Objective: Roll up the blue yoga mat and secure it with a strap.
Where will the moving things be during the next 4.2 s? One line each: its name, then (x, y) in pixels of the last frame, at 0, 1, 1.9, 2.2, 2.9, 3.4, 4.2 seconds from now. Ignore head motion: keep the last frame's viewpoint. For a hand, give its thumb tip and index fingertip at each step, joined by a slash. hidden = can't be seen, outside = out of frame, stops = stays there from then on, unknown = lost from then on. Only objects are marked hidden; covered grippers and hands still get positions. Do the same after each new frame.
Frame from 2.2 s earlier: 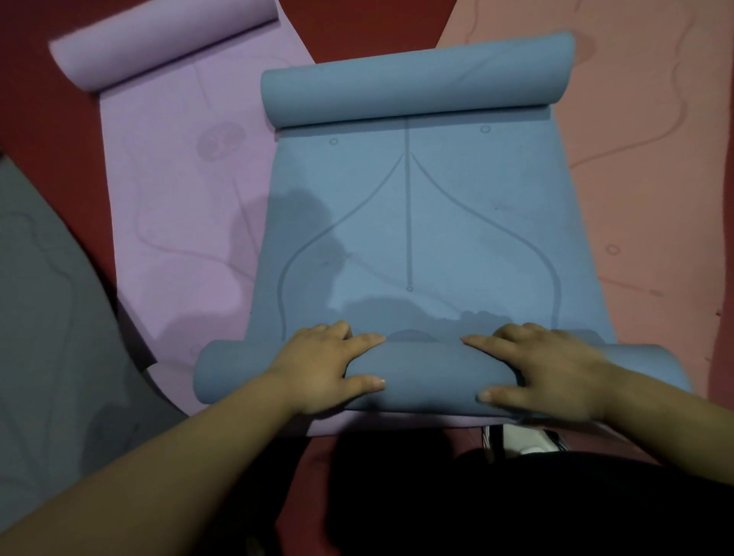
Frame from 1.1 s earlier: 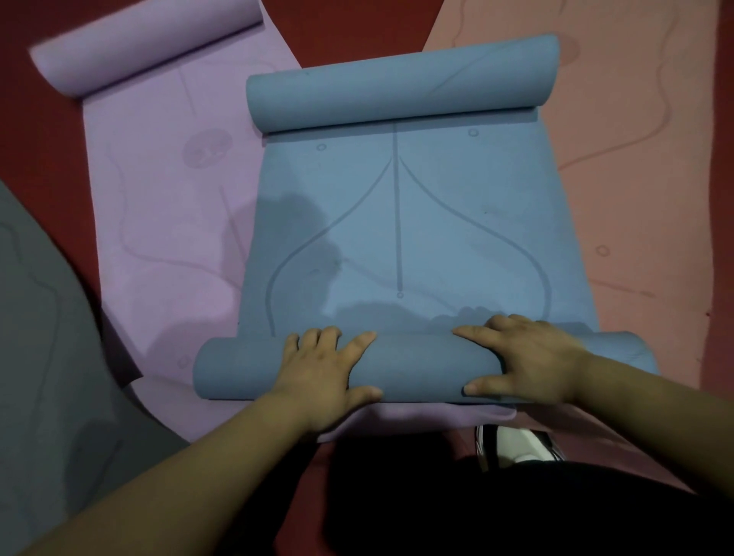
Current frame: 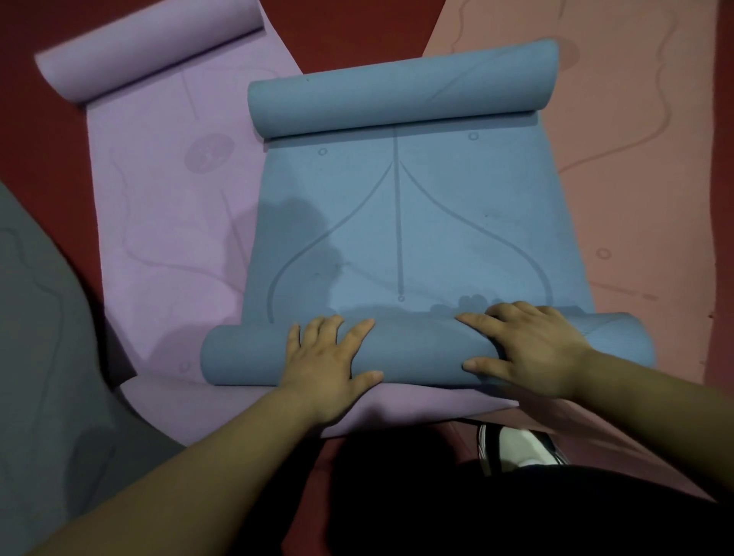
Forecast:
blue yoga mat: (409, 246) (408, 235) (407, 226) (408, 222) (419, 310) (417, 296) (418, 288)
left hand: (380, 370)/(366, 315) (377, 350)/(360, 296) (374, 325)/(361, 276) (378, 323)/(364, 268) (382, 429)/(371, 360) (382, 415)/(370, 359) (388, 406)/(373, 345)
right hand: (468, 360)/(459, 310) (466, 340)/(462, 289) (470, 338)/(471, 280) (469, 316)/(463, 263) (503, 433)/(481, 360) (485, 402)/(473, 348) (472, 380)/(462, 336)

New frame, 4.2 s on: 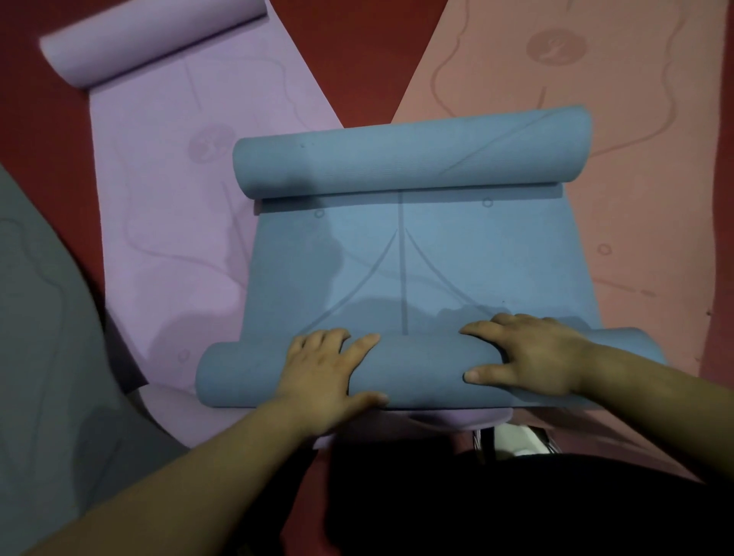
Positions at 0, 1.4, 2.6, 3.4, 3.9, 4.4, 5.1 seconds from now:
blue yoga mat: (417, 281) (416, 265) (418, 251) (416, 241) (415, 234) (415, 228) (413, 222)
left hand: (386, 396)/(372, 336) (385, 363)/(367, 308) (389, 336)/(366, 287) (389, 317)/(371, 267) (396, 326)/(375, 266) (402, 314)/(384, 251) (396, 296)/(383, 231)
right hand: (469, 372)/(461, 328) (462, 360)/(460, 301) (464, 330)/(464, 276) (462, 335)/(469, 279) (466, 312)/(468, 262) (465, 303)/(469, 246) (466, 294)/(466, 228)

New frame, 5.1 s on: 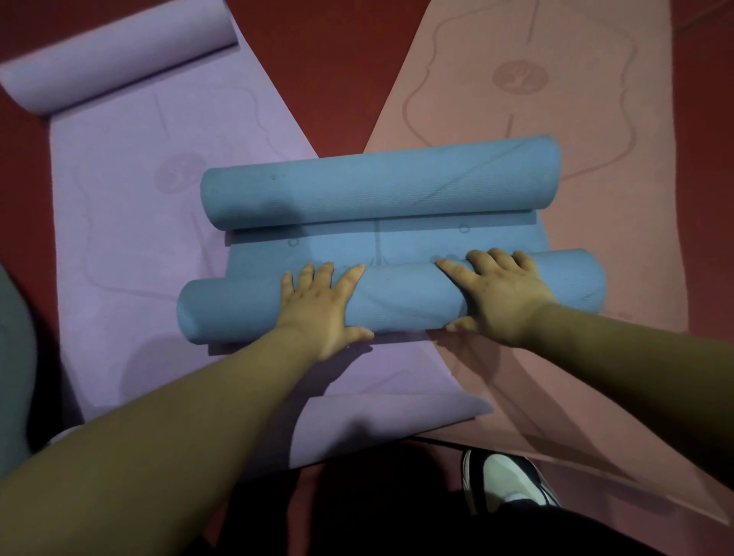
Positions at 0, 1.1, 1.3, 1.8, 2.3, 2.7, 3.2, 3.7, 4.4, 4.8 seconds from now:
blue yoga mat: (388, 252) (413, 387) (413, 386) (411, 382) (408, 372) (408, 359) (408, 344) (407, 336) (406, 318) (407, 310)
left hand: (373, 330)/(358, 262) (375, 463)/(368, 383) (374, 464)/(364, 384) (376, 435)/(349, 392) (376, 403)/(356, 369) (386, 402)/(364, 347) (384, 358)/(361, 309) (383, 357)/(363, 305) (378, 344)/(357, 291) (379, 353)/(359, 293)
right hand: (446, 326)/(442, 257) (481, 472)/(457, 367) (469, 471)/(449, 366) (464, 440)/(453, 365) (454, 430)/(450, 357) (451, 405)/(455, 341) (443, 378)/(444, 309) (440, 374)/(443, 307) (439, 352)/(446, 282) (434, 336)/(443, 270)

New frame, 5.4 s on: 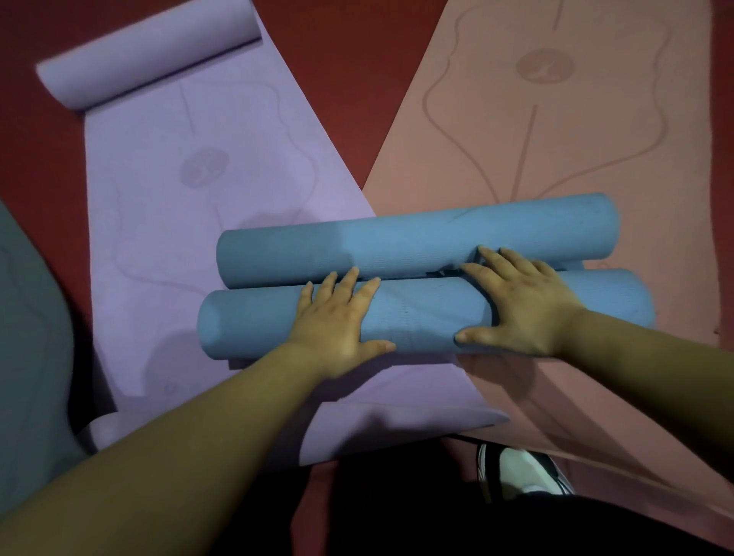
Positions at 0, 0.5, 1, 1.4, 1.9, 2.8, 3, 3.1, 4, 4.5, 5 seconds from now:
blue yoga mat: (423, 291) (420, 285) (424, 296) (429, 385) (429, 386) (427, 368) (426, 364) (427, 361) (422, 341) (425, 328) (424, 317)
left hand: (393, 341)/(375, 274) (388, 349)/(371, 267) (382, 344)/(372, 272) (382, 444)/(376, 366) (394, 406)/(375, 346) (404, 385)/(379, 328) (405, 367)/(379, 316) (403, 357)/(376, 309) (399, 344)/(374, 295) (399, 338)/(375, 288) (399, 339)/(378, 284)
right hand: (455, 337)/(459, 262) (464, 342)/(459, 260) (472, 350)/(460, 272) (495, 449)/(471, 366) (457, 399)/(459, 334) (452, 364)/(456, 309) (452, 356)/(457, 307) (452, 365)/(457, 316) (448, 341)/(460, 289) (452, 336)/(466, 283) (451, 333)/(463, 277)

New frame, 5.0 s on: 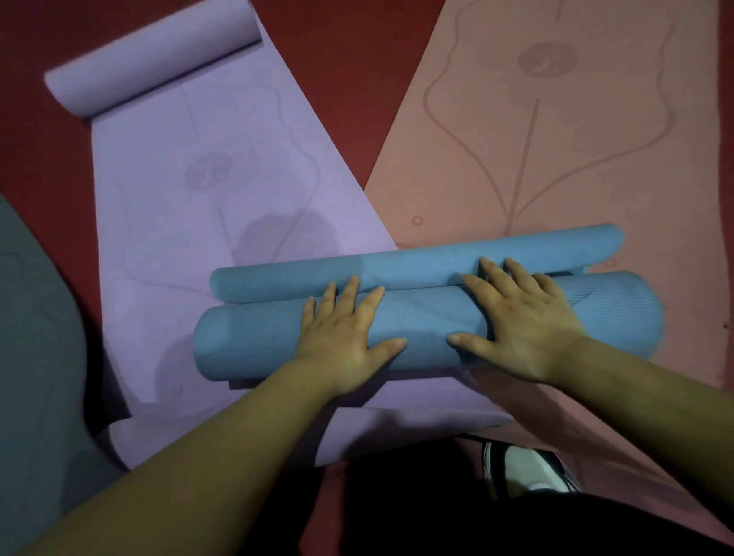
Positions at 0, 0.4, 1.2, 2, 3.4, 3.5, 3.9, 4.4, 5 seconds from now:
blue yoga mat: (425, 315) (423, 306) (420, 288) (427, 362) (424, 328) (424, 326) (424, 318) (404, 331) (370, 360)
left hand: (402, 338)/(380, 283) (405, 349)/(380, 282) (400, 329)/(380, 254) (393, 407)/(380, 320) (401, 324)/(374, 280) (405, 341)/(376, 290) (398, 318)/(375, 277) (296, 318)/(253, 298) (222, 332)/(212, 343)
right hand: (452, 331)/(465, 275) (450, 305)/(461, 254) (468, 338)/(461, 257) (480, 403)/(460, 316) (446, 302)/(457, 259) (445, 297)/(455, 257) (451, 337)/(440, 259) (399, 352)/(389, 269) (304, 381)/(280, 284)

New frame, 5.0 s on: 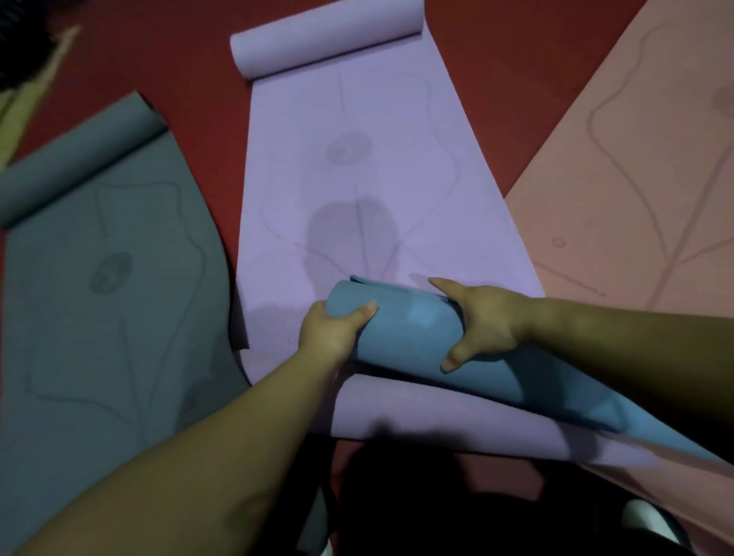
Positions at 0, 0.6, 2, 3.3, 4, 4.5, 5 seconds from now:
blue yoga mat: (516, 369) (413, 287) outside outside outside outside outside
left hand: (380, 301)/(356, 307) (4, 19)/outside outside outside outside outside outside
right hand: (444, 368)/(430, 272) (242, 267)/outside unknown

